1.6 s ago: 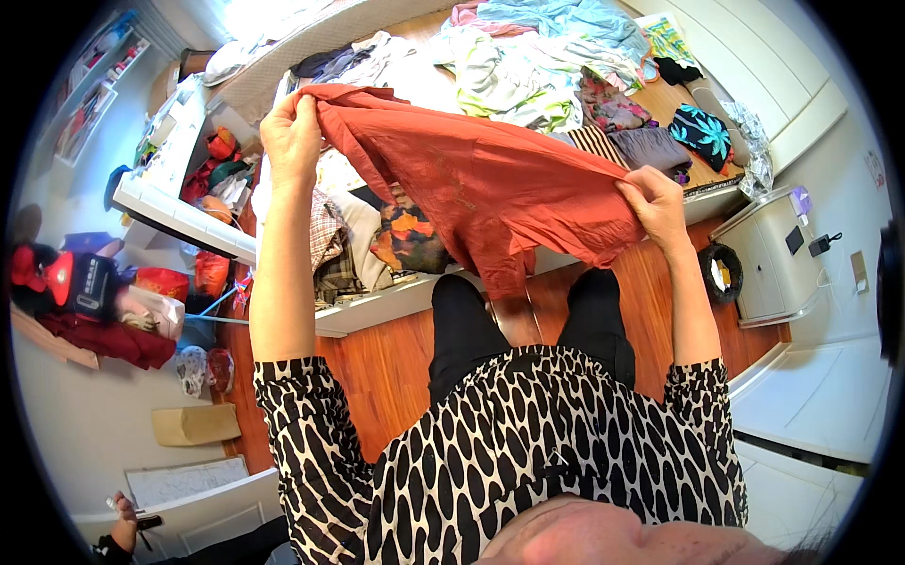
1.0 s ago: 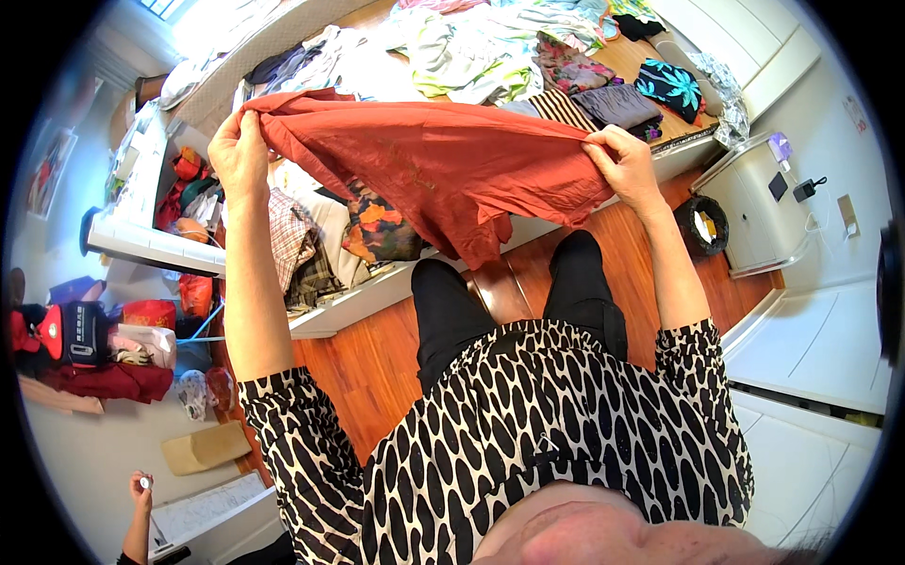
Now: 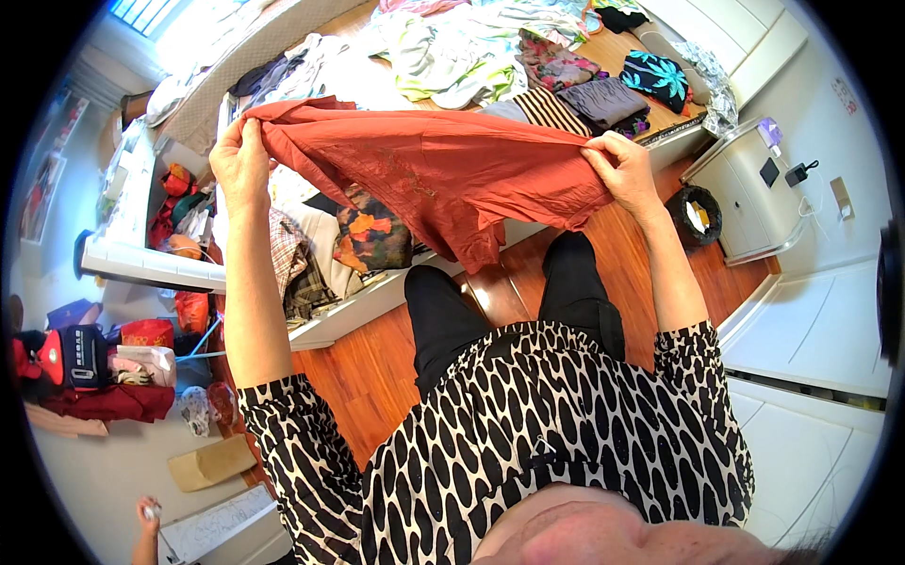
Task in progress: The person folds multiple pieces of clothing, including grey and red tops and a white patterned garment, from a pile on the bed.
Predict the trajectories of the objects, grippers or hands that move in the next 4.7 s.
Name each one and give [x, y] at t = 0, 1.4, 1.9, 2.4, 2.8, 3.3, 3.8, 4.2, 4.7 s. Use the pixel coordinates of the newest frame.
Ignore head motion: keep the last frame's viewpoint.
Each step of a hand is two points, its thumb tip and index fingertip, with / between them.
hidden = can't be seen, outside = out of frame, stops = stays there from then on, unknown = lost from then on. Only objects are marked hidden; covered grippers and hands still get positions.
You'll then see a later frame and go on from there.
rust-red top: [428, 172] [451, 166] [443, 169] [443, 169] [442, 171] [437, 178] [439, 242] [426, 367] [473, 365]
left hand: [253, 116]/[263, 113] [282, 112]/[295, 109] [279, 118]/[289, 115] [275, 120]/[288, 117] [274, 123]/[287, 120] [272, 134]/[282, 130] [280, 274]/[287, 266] [268, 462]/[280, 463] [503, 370]/[518, 366]
right hand: [586, 152]/[589, 147] [599, 159]/[603, 154] [594, 158]/[597, 154] [593, 159]/[596, 155] [591, 158]/[594, 150] [583, 161]/[584, 155] [611, 201]/[613, 198] [652, 275]/[654, 268] [706, 322]/[703, 312]

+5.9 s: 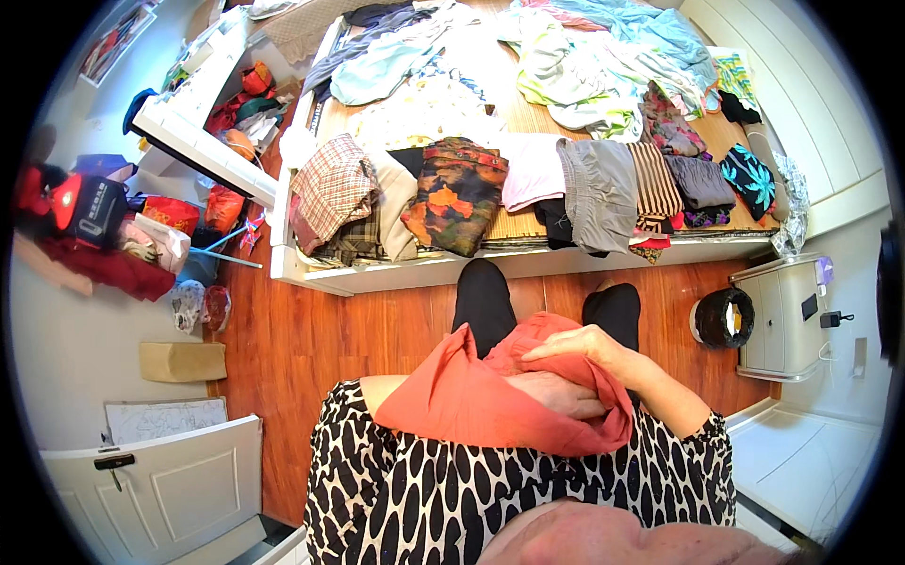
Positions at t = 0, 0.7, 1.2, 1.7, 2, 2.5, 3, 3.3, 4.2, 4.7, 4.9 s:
rust-red top: [488, 403] [484, 406] [490, 411] [500, 409] [497, 410] [489, 419] [463, 409] [476, 355] [496, 316] [501, 243] [533, 316]
left hand: [548, 443]/[573, 428] [579, 414]/[597, 406] [569, 452]/[568, 441] [578, 447]/[589, 437] [582, 443]/[584, 435] [572, 433]/[572, 430] [556, 396]/[562, 388] [469, 331]/[478, 314] [436, 319]/[456, 309] [423, 269]/[450, 253] [451, 315]/[482, 306]
right hand: [563, 373]/[536, 356] [561, 403]/[529, 370] [554, 395]/[525, 369] [554, 347]/[540, 333] [565, 345]/[536, 317] [512, 372]/[499, 357] [512, 409]/[483, 400] [510, 395]/[485, 383] [543, 255]/[516, 263] [584, 226]/[574, 202] [609, 281]/[599, 254]

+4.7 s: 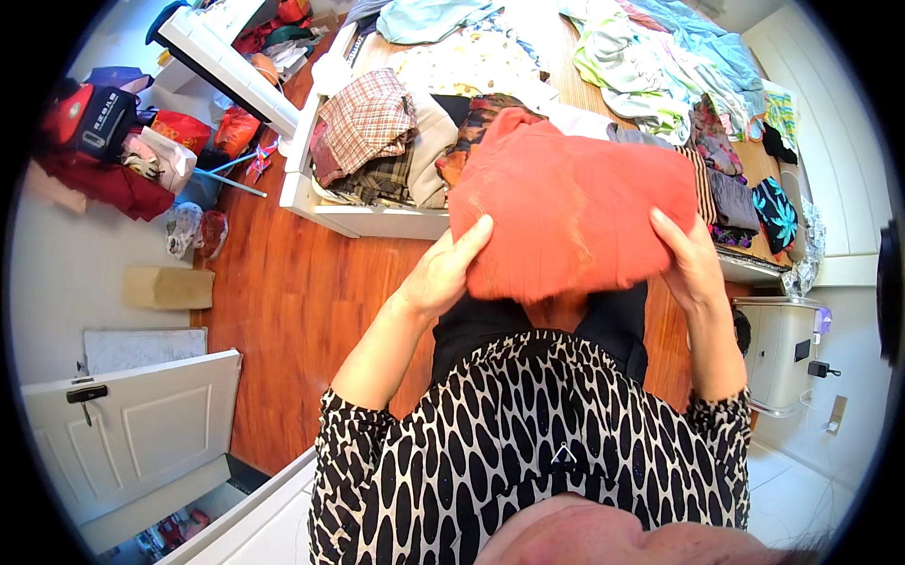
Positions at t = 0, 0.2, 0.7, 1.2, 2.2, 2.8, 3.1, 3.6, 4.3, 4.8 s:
rust-red top: [568, 209] [585, 292] [560, 349] [549, 348] [555, 282] [595, 265] [587, 279] [590, 273] [599, 277] [601, 300]
left hand: [482, 218]/[506, 207] [503, 275]/[529, 272] [522, 331]/[541, 336] [452, 374]/[472, 315] [481, 273]/[507, 269] [511, 243]/[510, 218] [508, 243]/[508, 242] [506, 247]/[506, 245] [491, 242]/[499, 236] [508, 219]/[504, 230]
right hand: [656, 214]/[644, 187] [669, 275]/[657, 245] [661, 302]/[655, 256] [558, 354]/[526, 343] [605, 285]/[592, 267] [637, 284]/[634, 278] [632, 288]/[630, 278] [640, 287]/[640, 258] [661, 295]/[669, 255] [660, 331]/[662, 280]

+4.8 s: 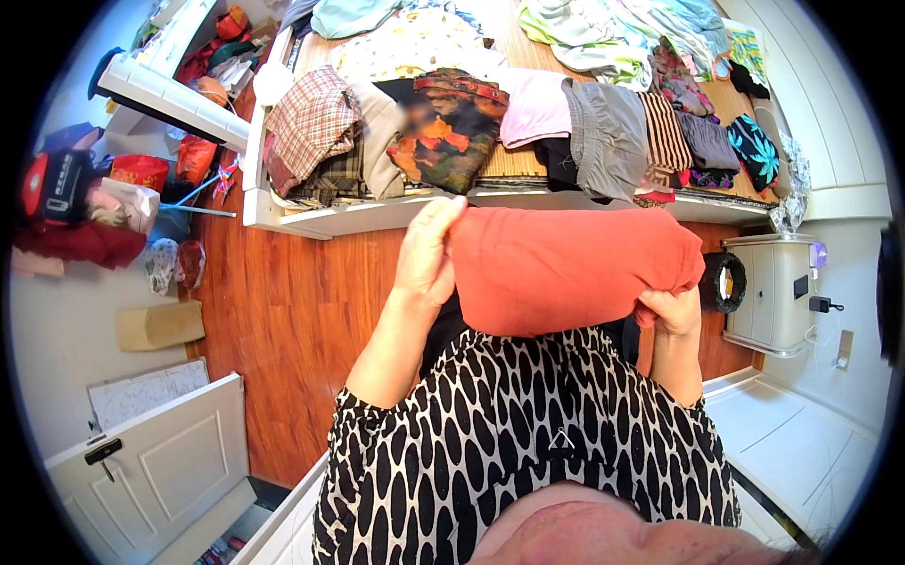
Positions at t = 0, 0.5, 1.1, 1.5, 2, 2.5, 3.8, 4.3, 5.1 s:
rust-red top: [570, 268] [598, 274] [556, 163] [535, 248] [529, 307] [535, 278] [514, 231] [491, 200] [517, 227]
left hand: [457, 197]/[455, 210] [447, 262]/[529, 214] [494, 141]/[503, 118] [459, 224]/[473, 224] [450, 289]/[477, 294] [473, 213]/[469, 188] [482, 226]/[484, 217] [487, 212]/[498, 210] [489, 228]/[510, 221]
right hand: [640, 294]/[636, 237] [671, 279]/[666, 220] [642, 155]/[621, 131] [598, 246]/[590, 200] [559, 368]/[524, 313] [566, 287]/[530, 263] [546, 236]/[533, 208] [493, 281]/[486, 236] [572, 196]/[535, 203]

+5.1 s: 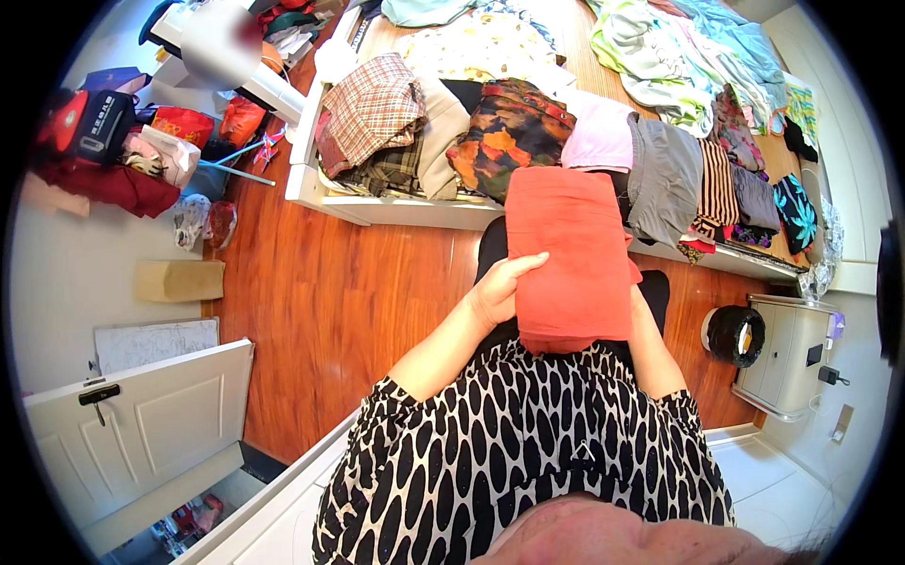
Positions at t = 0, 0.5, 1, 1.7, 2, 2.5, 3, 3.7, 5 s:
rust-red top: [568, 257] [551, 274] [548, 225] [512, 127] [507, 125] stops
left hand: [543, 255]/[563, 250] [534, 269]/[547, 270] [529, 230]/[530, 218] [508, 165]/[500, 126] [514, 176]/[509, 142] [513, 164]/[505, 146] [511, 161]/[499, 137] [491, 163]/[487, 136] [499, 159]/[495, 137]
right hand: [624, 234]/[586, 233] [575, 262]/[567, 248] [579, 215]/[577, 197] [560, 236]/[562, 219] [577, 218]/[582, 200] [641, 170]/[659, 150] [691, 157]/[699, 150] [731, 170]/[731, 152] [740, 169]/[735, 159]

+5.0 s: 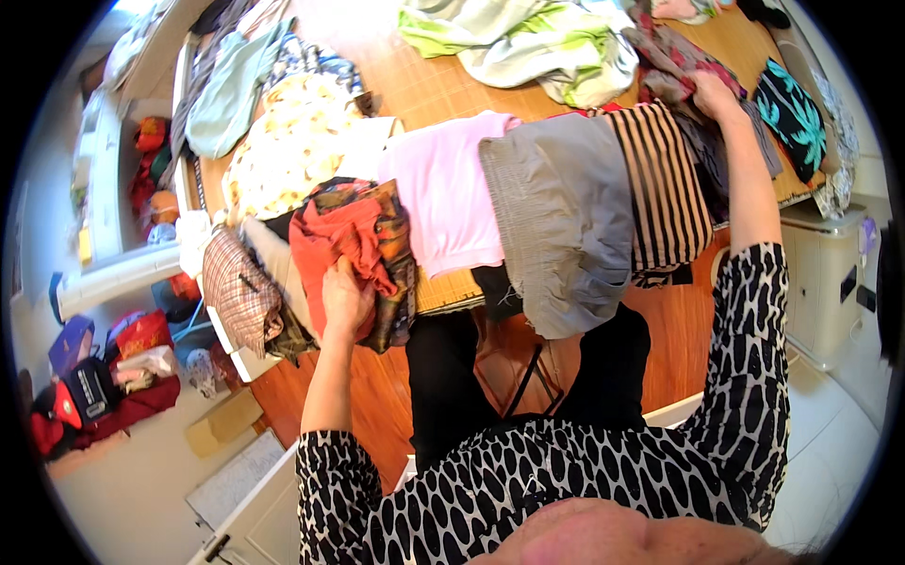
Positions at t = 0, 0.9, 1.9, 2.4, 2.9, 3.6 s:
grey top with red flowers: [682, 64] [691, 56] [265, 317] [333, 268] [350, 266] [358, 256]
left hand: [369, 283]/[350, 263] [372, 283]/[350, 263] [365, 375]/[335, 360] [330, 344]/[293, 328] [393, 259]/[331, 231] [395, 261]/[331, 235]
right hand: [696, 91]/[684, 76] [716, 58]/[714, 50] [251, 289]/[232, 243] [365, 327]/[360, 308] [365, 267]/[368, 262] [366, 132]/[383, 122]

